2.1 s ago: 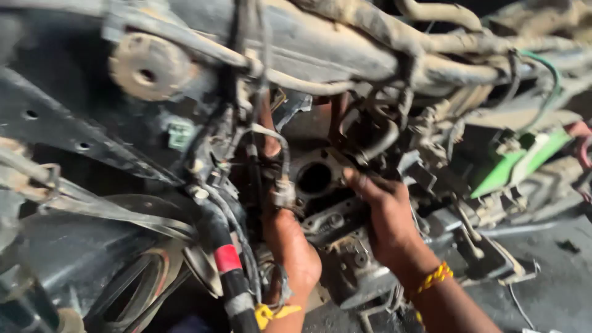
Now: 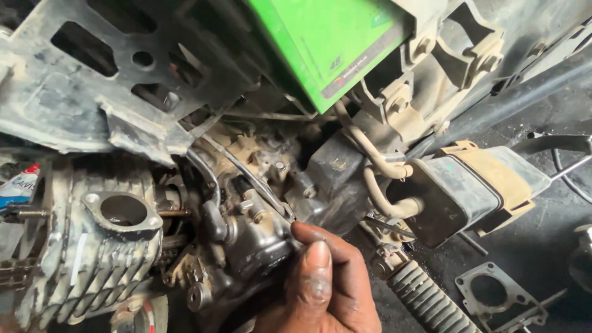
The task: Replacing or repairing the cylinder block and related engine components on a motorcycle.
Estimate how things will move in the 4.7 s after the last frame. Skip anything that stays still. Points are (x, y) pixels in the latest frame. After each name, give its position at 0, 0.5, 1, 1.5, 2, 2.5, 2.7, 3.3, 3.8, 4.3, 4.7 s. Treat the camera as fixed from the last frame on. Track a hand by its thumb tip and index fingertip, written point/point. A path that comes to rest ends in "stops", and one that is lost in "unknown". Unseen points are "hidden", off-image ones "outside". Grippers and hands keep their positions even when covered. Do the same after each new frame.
right hand: (321, 247)/(305, 235) (317, 253)/(302, 241) (303, 287)/(287, 270) outside/(202, 332) outside outside outside outside outside outside outside

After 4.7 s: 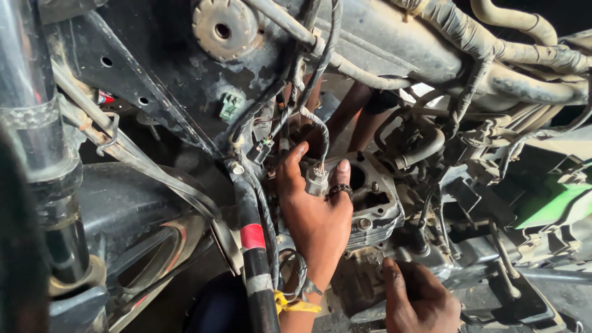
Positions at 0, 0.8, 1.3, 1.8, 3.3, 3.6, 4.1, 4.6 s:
finned metal cylinder block: (370, 202) (370, 202) (370, 202) (370, 202) (371, 190) (372, 190) (373, 188) (367, 190)
left hand: (346, 162)/(305, 144) (344, 161)/(303, 146) (339, 162)/(301, 144) (341, 164)/(303, 146) (348, 157)/(312, 140) (346, 158)/(314, 141) (338, 159)/(321, 153) (336, 169)/(323, 154)
right hand: (389, 264)/(392, 267) (390, 263)/(392, 267) (388, 257)/(392, 259) (382, 263)/(384, 263) (405, 221)/(414, 218) (405, 214)/(425, 250) (412, 188)/(411, 218) (421, 154)/(404, 169)

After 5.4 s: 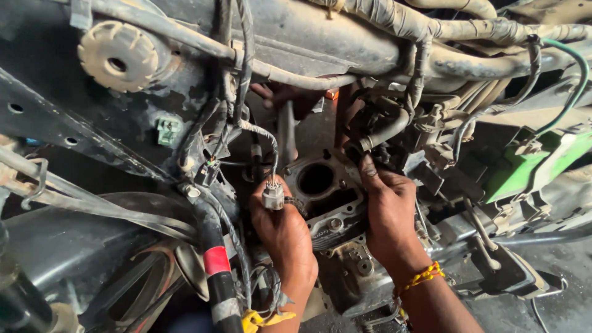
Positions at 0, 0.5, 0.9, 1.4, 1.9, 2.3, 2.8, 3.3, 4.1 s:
dark timing chain: (291, 201) (304, 204) (303, 204) (321, 201) (345, 209) (335, 210) (348, 222) (348, 215) (358, 216)
left hand: (281, 186)/(277, 180) (294, 178)/(272, 167) (291, 180)/(280, 169) (316, 178)/(311, 170) (351, 181)/(338, 176) (344, 184)/(326, 180) (354, 209)/(351, 197) (352, 200)/(352, 201) (369, 201)/(365, 199)
right hand: (365, 160)/(349, 177) (371, 166)/(359, 178) (391, 170)/(370, 174) (438, 280)/(421, 263) (442, 295)/(432, 283) (428, 295)/(419, 289) (434, 286)/(431, 280) (433, 292)/(434, 286) (416, 289)/(418, 282)

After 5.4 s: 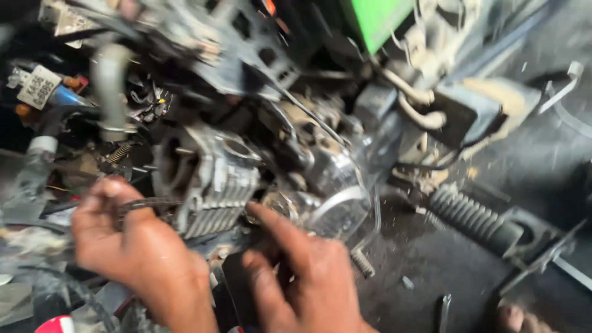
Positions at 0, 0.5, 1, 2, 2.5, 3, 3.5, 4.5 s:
finned metal cylinder block: (208, 183) (208, 183) (208, 183) (208, 183) (208, 183) (208, 183) (177, 162) (216, 163)
dark timing chain: (148, 203) (106, 237) (91, 244) (101, 232) (109, 225) (90, 231) (63, 240) (82, 241)
left hand: (122, 190)/(118, 187) (70, 226)/(67, 215) (86, 248)/(69, 237) (83, 236)/(84, 226) (85, 226)/(92, 219) (65, 233)/(73, 221) (28, 233)/(54, 218) (32, 242)/(61, 206)
right hand: (252, 258)/(257, 201) (202, 254)/(212, 197) (182, 200)/(190, 191) (82, 170)/(103, 210) (87, 267)/(110, 211) (101, 168)/(119, 175) outside/(50, 189) (56, 191)/(81, 188)

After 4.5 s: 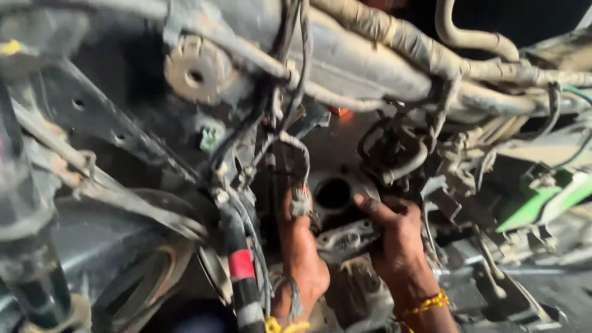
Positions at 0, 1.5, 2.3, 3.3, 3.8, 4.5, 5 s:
finned metal cylinder block: (342, 215) (333, 219) (337, 222) (335, 203) (340, 203) stops
dark timing chain: (314, 220) (306, 218) (304, 227) (309, 212) (311, 204) stops
left hand: (300, 200)/(304, 185) (307, 194)/(306, 196) (298, 197)/(298, 194) (305, 179)/(303, 173) (307, 176)/(309, 174) (306, 181)/(304, 169) (305, 179)/(302, 166)
right hand: (361, 199)/(354, 199) (363, 200)/(355, 201) (368, 190)/(354, 180) (343, 187)/(354, 159) (350, 184)/(357, 168) (363, 178)/(355, 169) (356, 198)/(358, 168)

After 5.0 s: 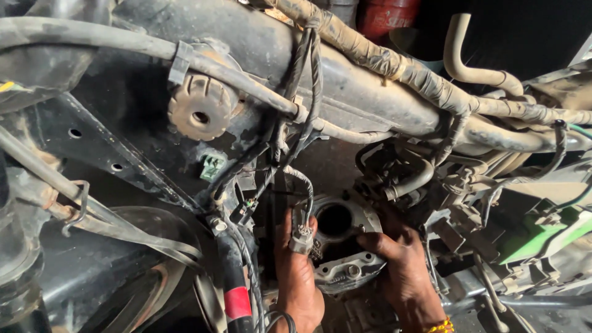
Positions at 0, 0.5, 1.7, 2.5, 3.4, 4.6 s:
finned metal cylinder block: (344, 240) (343, 239) (336, 238) (334, 230) (334, 236) (326, 243)
left hand: (306, 222)/(301, 206) (304, 222)/(299, 207) (307, 216)/(301, 209) (321, 221)/(304, 201) (299, 225)/(296, 212) (292, 233)/(290, 220)
right hand: (363, 240)/(361, 206) (365, 240)/(359, 221) (366, 221)/(356, 217) (354, 235)/(349, 221) (364, 240)/(358, 237) (359, 238)/(357, 221)

